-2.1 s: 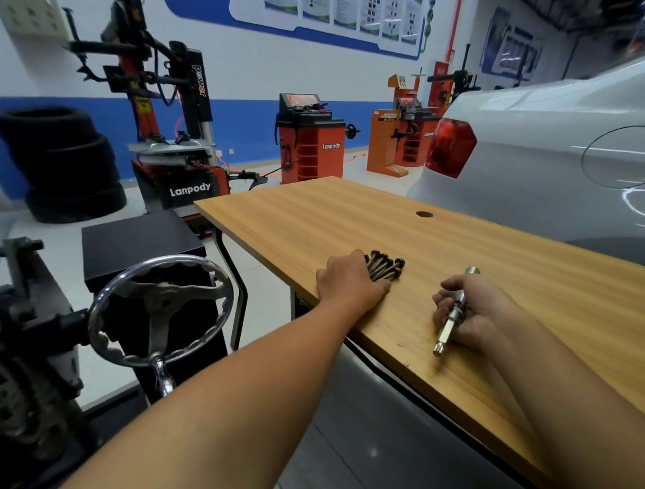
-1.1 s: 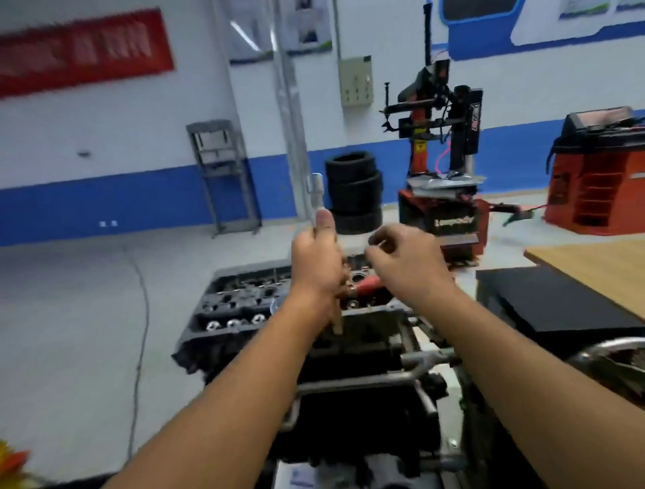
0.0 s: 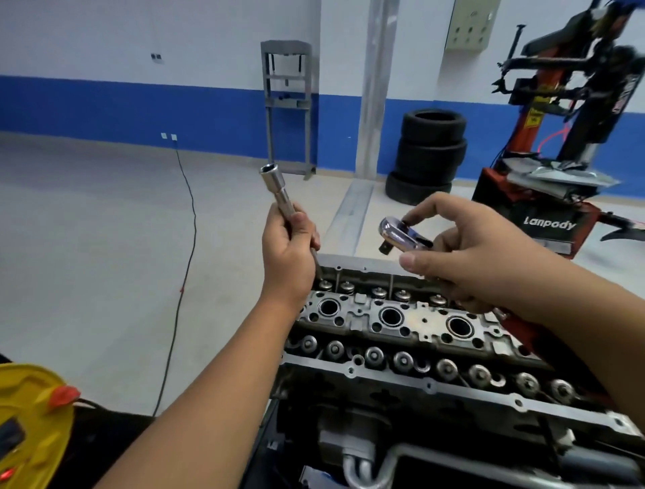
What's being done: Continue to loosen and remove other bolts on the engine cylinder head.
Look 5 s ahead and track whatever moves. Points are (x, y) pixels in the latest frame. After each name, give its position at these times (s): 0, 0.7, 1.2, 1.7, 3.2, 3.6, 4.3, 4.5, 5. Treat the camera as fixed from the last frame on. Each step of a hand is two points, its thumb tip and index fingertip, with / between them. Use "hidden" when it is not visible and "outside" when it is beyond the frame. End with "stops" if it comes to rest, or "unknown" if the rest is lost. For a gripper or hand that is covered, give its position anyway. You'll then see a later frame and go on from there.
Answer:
chrome socket extension bar with bit: (295, 224) (310, 212) (338, 218) (327, 215) (318, 216) (326, 228) (314, 222) (314, 222) (304, 229)
ratchet wrench with red and black handle: (474, 282) (417, 176) (421, 151) (422, 147) (389, 171) (429, 181) (424, 172) (417, 178) (388, 192)
left hand: (299, 210)/(305, 216) (318, 200)/(325, 217) (346, 208)/(348, 228) (336, 200)/(340, 224) (323, 191)/(330, 220) (331, 211)/(337, 235) (324, 200)/(326, 226) (321, 201)/(326, 226) (312, 208)/(318, 230)
right hand: (397, 251)/(403, 224) (345, 136)/(346, 114) (349, 129)/(344, 108) (348, 145)/(342, 120) (383, 207)/(398, 195) (426, 191)/(446, 190) (414, 198)/(441, 195) (400, 214)/(436, 209) (401, 226)/(415, 223)

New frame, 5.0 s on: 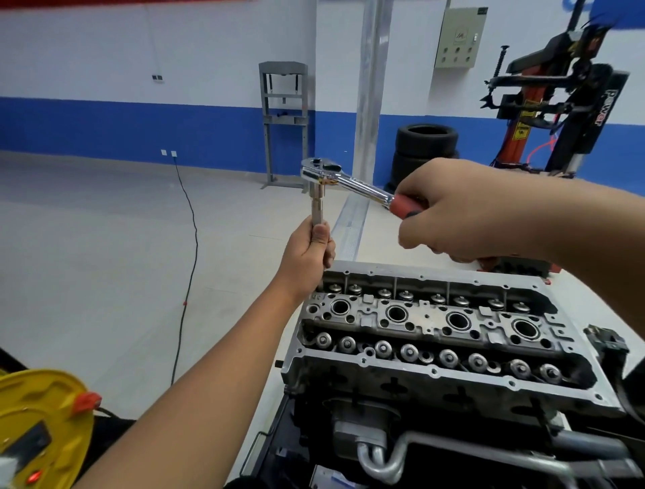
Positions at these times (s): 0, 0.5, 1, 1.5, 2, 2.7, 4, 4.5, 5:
ratchet wrench with red and black handle: (393, 203) (390, 210) (408, 193) (403, 187) (411, 181) (412, 174) (397, 174) (368, 156) (393, 184)
left hand: (324, 218)/(329, 238) (331, 195)/(335, 199) (338, 182)/(336, 195) (333, 183)/(336, 191) (341, 177)/(340, 185) (342, 177)/(340, 185) (324, 184)/(327, 199) (340, 195)/(339, 215) (333, 185)/(329, 205)
right hand: (405, 231)/(417, 228) (391, 239)/(411, 232) (410, 195)/(436, 199) (409, 158)/(453, 180) (422, 130)/(451, 152) (436, 126)/(459, 151) (403, 156)/(430, 183) (359, 125)/(377, 154) (377, 215)/(409, 194)

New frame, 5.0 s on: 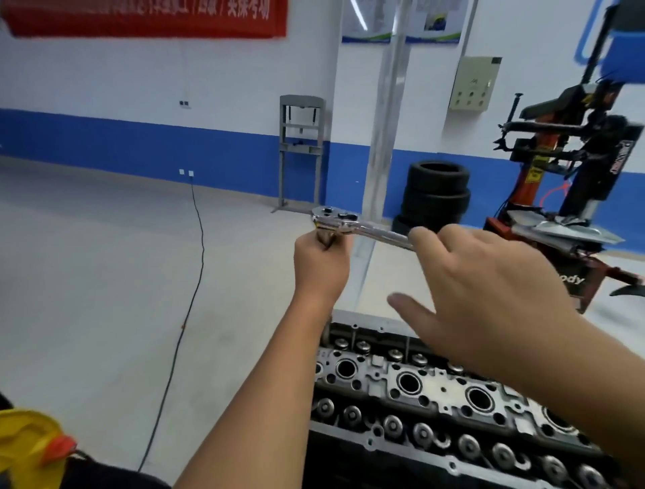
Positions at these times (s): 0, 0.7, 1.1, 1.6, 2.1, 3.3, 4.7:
ratchet wrench with red and black handle: (413, 245) (426, 238) (454, 149) (491, 379) (506, 406) stops
left hand: (347, 234)/(341, 258) (341, 251)/(344, 260) (341, 249)/(333, 262) (325, 234)/(340, 252) (326, 247)/(336, 252) (318, 274)/(339, 281) (329, 272)/(321, 267)
right hand: (396, 284)/(431, 259) (356, 228)/(330, 204) (408, 129)/(380, 114) (416, 353)/(402, 331) (319, 228)/(321, 227) (331, 228)/(310, 252) (312, 252)/(307, 252)

